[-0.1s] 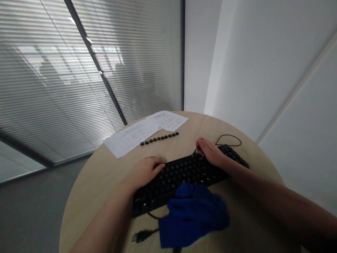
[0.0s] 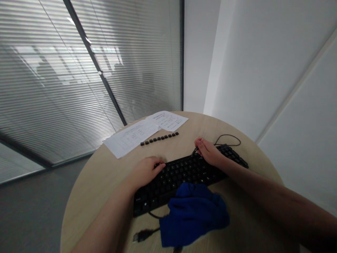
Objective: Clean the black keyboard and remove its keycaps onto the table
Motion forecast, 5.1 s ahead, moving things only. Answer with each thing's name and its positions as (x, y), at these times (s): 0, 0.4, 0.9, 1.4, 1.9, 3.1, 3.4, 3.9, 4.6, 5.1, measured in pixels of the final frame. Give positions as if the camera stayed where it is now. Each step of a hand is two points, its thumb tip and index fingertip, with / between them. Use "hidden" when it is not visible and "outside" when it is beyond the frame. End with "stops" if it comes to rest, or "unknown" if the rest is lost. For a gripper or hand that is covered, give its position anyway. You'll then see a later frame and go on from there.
wire keycap puller: (197, 149) (196, 147) (196, 147) (197, 146) (197, 147) (188, 166) (187, 166) (189, 165) hidden hidden
black keycap: hidden hidden hidden hidden hidden (174, 163) (173, 165) (170, 159) (175, 165) (178, 170)
left hand: (165, 165)/(164, 168) (164, 164)/(164, 168) (165, 165)/(165, 167) (165, 164)/(165, 167) (165, 164)/(165, 167) (174, 167)/(176, 163) (174, 168)/(174, 166) (169, 162)/(170, 158) (173, 168)/(176, 164) (178, 172)/(179, 170)
right hand: (196, 141)/(197, 148) (194, 140)/(196, 147) (194, 139)/(196, 147) (194, 144)/(195, 150) (194, 145)/(194, 151) (195, 167)/(188, 171) (194, 170)/(187, 173) (202, 168)/(189, 170) (183, 172)/(179, 165) (182, 173)/(178, 168)

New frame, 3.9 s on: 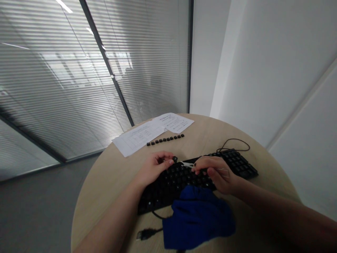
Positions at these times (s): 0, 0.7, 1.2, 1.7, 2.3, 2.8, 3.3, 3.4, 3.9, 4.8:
wire keycap puller: (194, 167) hidden hidden hidden hidden hidden hidden hidden (199, 124) (208, 147)
black keycap: (175, 160) (180, 166) (183, 171) (203, 143) (192, 135) (186, 135) stops
left hand: (174, 162)/(175, 159) (178, 169)/(181, 165) (182, 173)/(184, 171) (164, 163)/(166, 166) (161, 165)/(163, 168) (161, 164)/(161, 167) (161, 165)/(161, 168) (160, 165)/(161, 168) (162, 164)/(161, 168) (170, 165)/(171, 165)
right hand: (207, 171)/(194, 172) (187, 173)/(183, 166) (186, 174)/(183, 169) (204, 145)/(203, 144) (194, 137)/(194, 136) (188, 136)/(187, 135) (188, 136)/(187, 134) (188, 136)/(186, 134) (195, 116)/(194, 123) (206, 143)/(205, 148)

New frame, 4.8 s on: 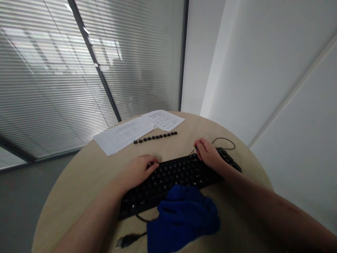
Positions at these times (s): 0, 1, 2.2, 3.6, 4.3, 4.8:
wire keycap puller: (197, 147) (195, 148) (196, 149) (181, 169) hidden hidden
black keycap: hidden hidden hidden (167, 169) (165, 162) (174, 173)
left hand: (158, 165)/(159, 165) (159, 166)/(159, 167) (160, 166)/(160, 166) (168, 172)/(169, 169) (165, 167)/(167, 162) (174, 177)/(178, 174)
right hand: (196, 143)/(195, 147) (194, 142)/(193, 147) (195, 146)/(193, 148) (188, 168)/(180, 170) (193, 159)/(184, 157) (177, 175)/(172, 169)

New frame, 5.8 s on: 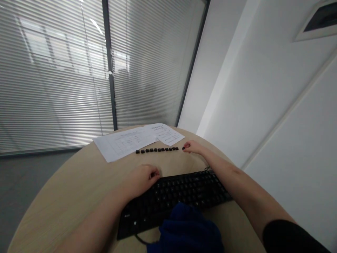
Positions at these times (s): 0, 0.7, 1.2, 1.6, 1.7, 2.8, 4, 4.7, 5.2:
wire keycap puller: hidden hidden hidden (203, 148) (210, 148) (203, 164) (206, 165) (204, 165) (202, 165)
right hand: (185, 151)/(184, 149) (182, 151)/(181, 149) (182, 151)/(180, 147) (201, 136)/(195, 141) (213, 138)/(203, 145) (203, 164)/(197, 163) (207, 163)/(203, 165) (203, 165)/(200, 167) (200, 163)/(199, 166)

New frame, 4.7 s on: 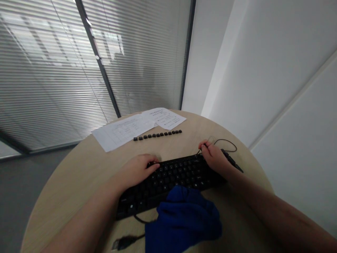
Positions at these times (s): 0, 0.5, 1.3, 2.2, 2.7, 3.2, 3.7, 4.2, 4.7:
wire keycap puller: (203, 147) (201, 147) (204, 148) (192, 173) (187, 173) hidden hidden hidden hidden
black keycap: hidden hidden hidden (182, 172) (177, 168) (174, 164) (183, 182) (197, 147) (183, 130)
left hand: (159, 165)/(160, 165) (159, 164)/(160, 165) (158, 165)/(159, 165) (175, 172)/(178, 164) (175, 170)/(175, 168) (171, 165)/(174, 161) (180, 179)/(181, 181) (167, 169)/(170, 167) (165, 171)/(168, 159)
right hand: (202, 147)/(199, 149) (199, 145)/(198, 148) (203, 147)/(201, 150) (199, 178)/(191, 180) (192, 180)/(186, 182) (199, 165)/(188, 160) (183, 179)/(179, 173) (197, 148)/(195, 146) (186, 132)/(185, 131)

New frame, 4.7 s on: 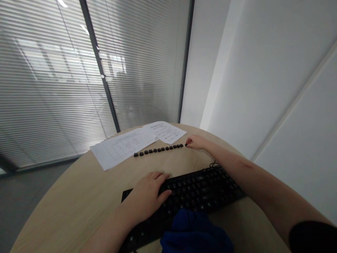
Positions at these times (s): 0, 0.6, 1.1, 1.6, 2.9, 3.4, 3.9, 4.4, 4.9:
left hand: (170, 190)/(171, 177) (170, 191)/(171, 178) (170, 191)/(170, 179) (171, 190)/(171, 179) (167, 188)/(167, 182) (163, 195)/(165, 187) (164, 198)/(165, 189) (165, 188)/(167, 183) (165, 187)/(166, 181)
right hand: (188, 146)/(187, 145) (187, 146)/(185, 145) (190, 145)/(187, 143) (190, 141)/(190, 142) (211, 157)/(209, 161) (208, 161)/(205, 164) (205, 164)/(203, 165) (209, 158)/(206, 161) (207, 159)/(205, 162)

